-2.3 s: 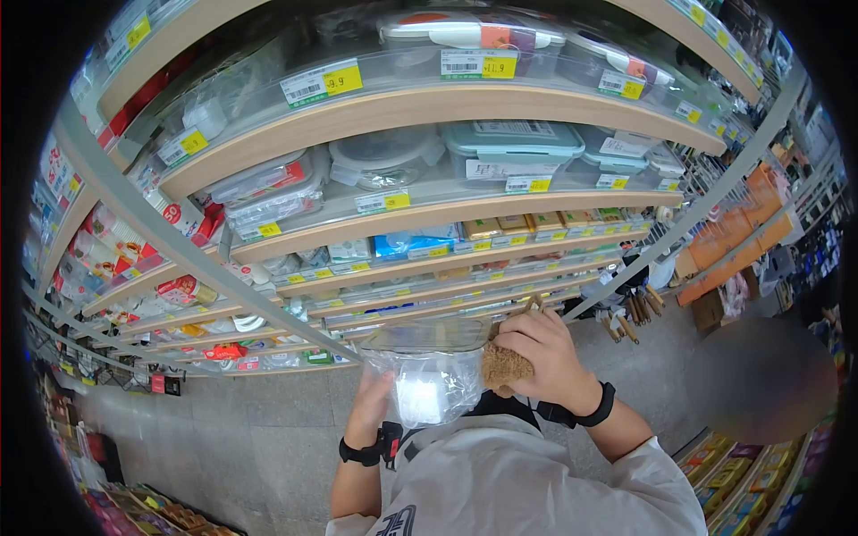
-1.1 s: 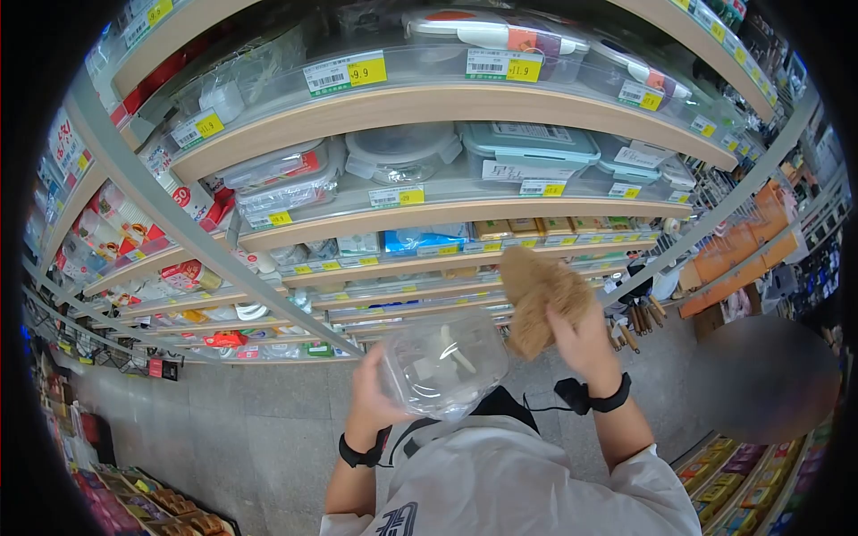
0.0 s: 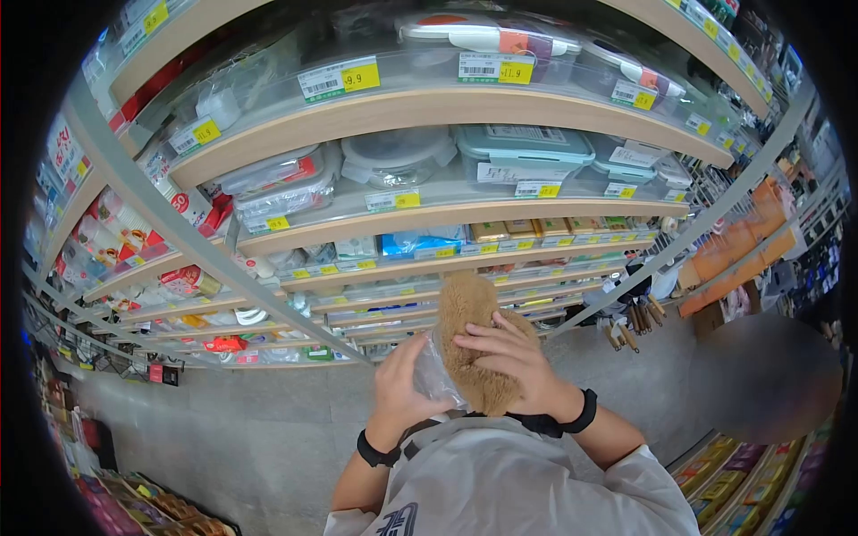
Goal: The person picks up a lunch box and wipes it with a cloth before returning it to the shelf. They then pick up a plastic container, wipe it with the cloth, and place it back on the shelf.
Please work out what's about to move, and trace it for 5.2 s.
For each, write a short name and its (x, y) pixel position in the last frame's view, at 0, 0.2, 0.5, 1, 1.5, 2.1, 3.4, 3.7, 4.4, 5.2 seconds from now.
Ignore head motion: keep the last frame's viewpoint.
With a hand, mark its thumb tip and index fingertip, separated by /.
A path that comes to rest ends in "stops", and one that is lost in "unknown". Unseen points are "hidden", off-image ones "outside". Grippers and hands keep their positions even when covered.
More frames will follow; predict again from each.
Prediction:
clear plastic container in plastic wrap: (442, 373) (450, 360) (438, 353) (451, 346) (445, 337) (441, 346) (414, 345) (424, 342) (437, 363) (524, 445)
brown cloth: (480, 342) (511, 329) (535, 319) (529, 329) (521, 332) (510, 339) (495, 340) (498, 346) (531, 379) (584, 452)
left hand: (451, 391)/(423, 338) (445, 392)/(408, 338) (410, 374)/(391, 333) (412, 347)/(394, 319) (425, 371)/(393, 318) (395, 357)/(392, 329) (394, 372)/(386, 339) (419, 375)/(400, 338) (441, 406)/(399, 354) (531, 463)/(523, 441)
right hand: (488, 387)/(478, 358) (522, 345)/(515, 310) (549, 313)/(535, 300) (514, 343)/(508, 317) (501, 350)/(506, 318) (502, 331)/(492, 321) (481, 369)/(485, 317) (477, 376)/(489, 320) (522, 396)/(525, 356) (566, 504)/(569, 459)

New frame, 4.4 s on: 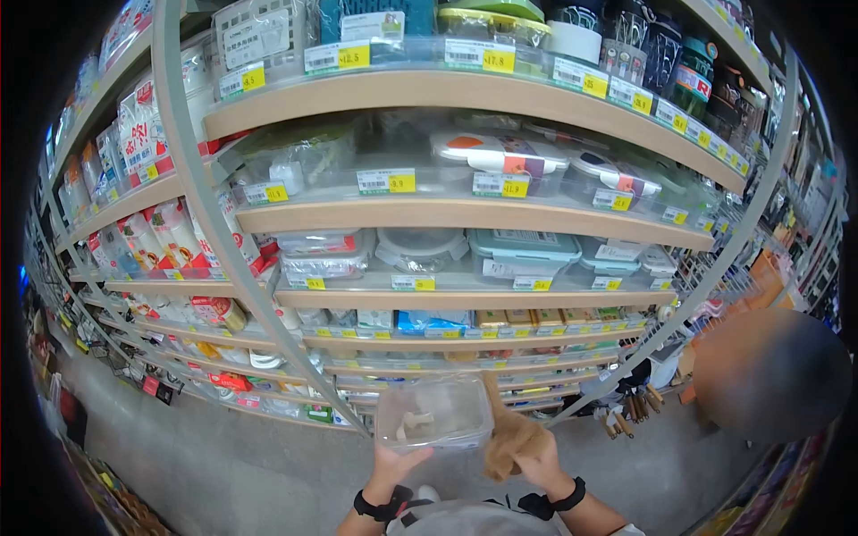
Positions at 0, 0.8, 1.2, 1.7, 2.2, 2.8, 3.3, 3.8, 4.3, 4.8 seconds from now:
clear plastic container in plastic wrap: (433, 415) (500, 489) (505, 505) (423, 446) (421, 389) (451, 363) (465, 373) (452, 364) (461, 365) (471, 365)
brown cloth: (512, 437) (553, 493) (567, 488) (466, 451) (480, 406) (544, 349) (511, 350) (498, 326) (472, 339) (511, 352)
left hand: (432, 450)/(402, 406) (507, 510)/(499, 481) (505, 525)/(499, 502) (451, 469)/(431, 429) (413, 413)/(394, 367) (441, 389)/(414, 343) (471, 397)/(447, 348) (459, 392)/(429, 343) (473, 396)/(454, 347) (471, 398)/(444, 350)
right hand: (503, 451)/(509, 418) outside/(538, 497) (546, 534)/(555, 489) (458, 516)/(438, 471) (478, 406)/(483, 386) (568, 353)/(556, 341) (505, 386)/(512, 342) (497, 372)/(494, 332) (484, 379)/(466, 344) (500, 384)/(509, 345)

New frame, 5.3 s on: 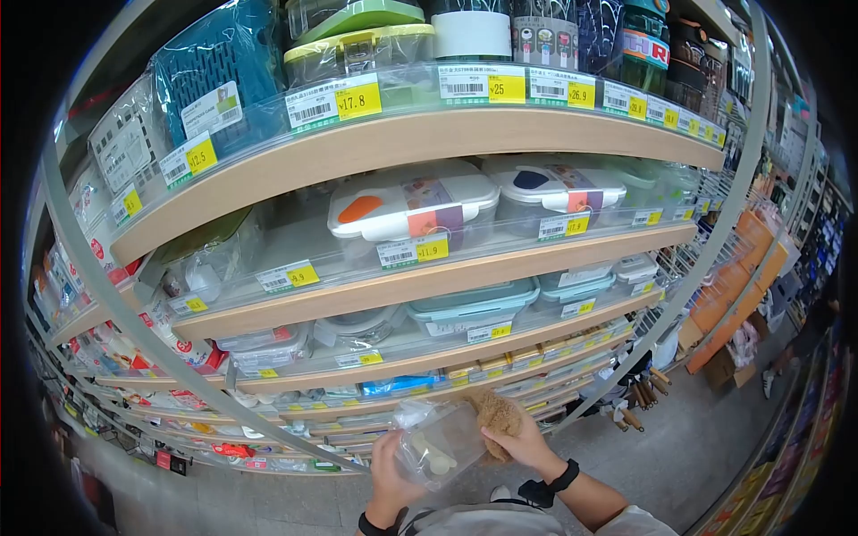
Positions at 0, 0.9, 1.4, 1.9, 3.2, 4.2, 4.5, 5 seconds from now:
clear plastic container in plastic wrap: (440, 444) (420, 449) (426, 444) (432, 430) (362, 421) (325, 440) (305, 436) (308, 428)
brown cloth: (495, 419) (461, 429) (513, 417) (496, 415) (461, 435) (484, 383) (489, 369) (489, 369)
left hand: (439, 471)/(401, 434) (430, 467)/(391, 436) (429, 482)/(380, 434) (423, 459)/(392, 425) (344, 470)/(368, 427) (308, 492)/(317, 454) (290, 488)/(303, 451) (291, 484)/(286, 432)
right hand: (485, 431)/(494, 400) (485, 466)/(467, 444) (528, 435)/(507, 422) (475, 443)/(485, 413) (464, 469)/(458, 446) (516, 331)/(508, 330) (520, 357)/(519, 348) (540, 377)/(531, 370)

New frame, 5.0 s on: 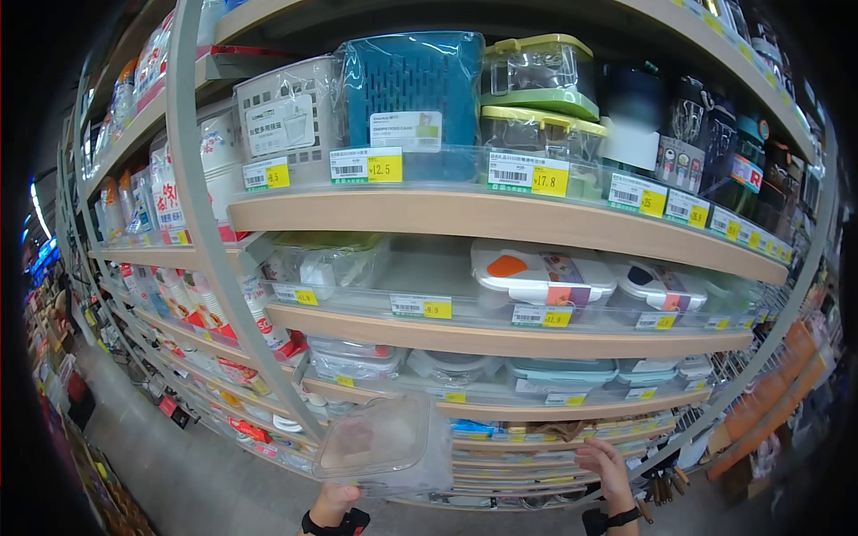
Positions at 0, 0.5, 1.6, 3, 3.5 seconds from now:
clear plastic container in plastic wrap: (382, 444) (346, 461) (369, 404) (427, 298) (421, 274)
left hand: (349, 489)/(352, 440) (303, 487)/(312, 425) (327, 453)/(332, 370) (388, 355)/(352, 297) (395, 352)/(379, 292)
right hand: (595, 447)/(588, 440) (569, 452)/(568, 425) (461, 290)/(481, 274) (454, 355)/(508, 248) (446, 287)/(488, 222)

